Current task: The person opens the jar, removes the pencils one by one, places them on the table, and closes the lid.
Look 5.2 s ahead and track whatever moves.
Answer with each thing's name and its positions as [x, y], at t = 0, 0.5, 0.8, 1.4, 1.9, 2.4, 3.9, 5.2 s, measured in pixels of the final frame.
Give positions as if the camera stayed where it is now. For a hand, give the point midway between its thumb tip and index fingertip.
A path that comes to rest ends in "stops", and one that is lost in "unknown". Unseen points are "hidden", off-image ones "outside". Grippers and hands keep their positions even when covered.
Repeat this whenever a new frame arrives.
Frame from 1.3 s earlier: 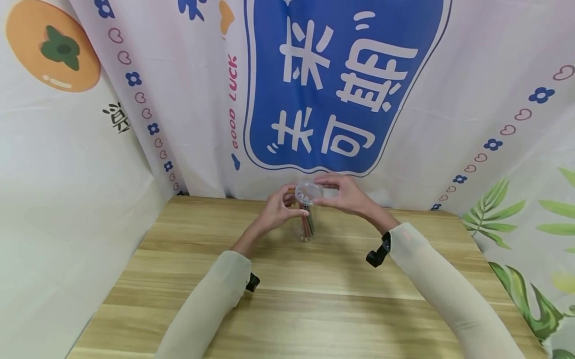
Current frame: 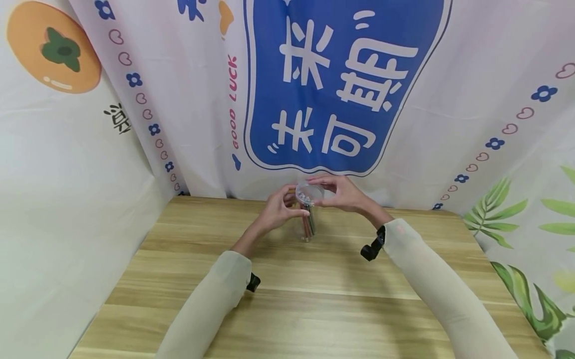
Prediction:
clear round plastic lid: [310, 192] [310, 190] [314, 187] [327, 197] [331, 231] [321, 254] [314, 264] [315, 264]
right hand: [303, 193] [305, 191] [308, 187] [323, 199] [325, 231] [315, 257] [312, 254] [312, 201]

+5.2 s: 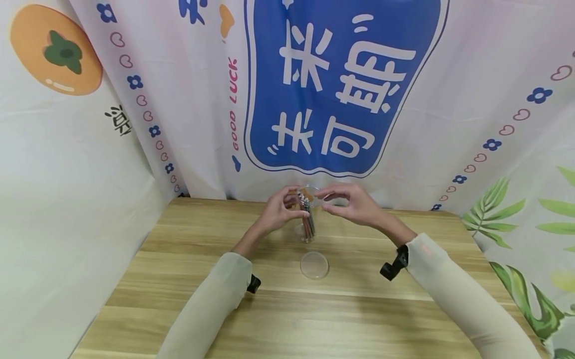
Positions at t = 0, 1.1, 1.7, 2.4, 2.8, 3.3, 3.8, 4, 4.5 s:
right hand: [312, 202] [301, 197] [299, 200] [297, 199] [296, 198] [296, 197] [298, 194] [297, 192] [301, 183]

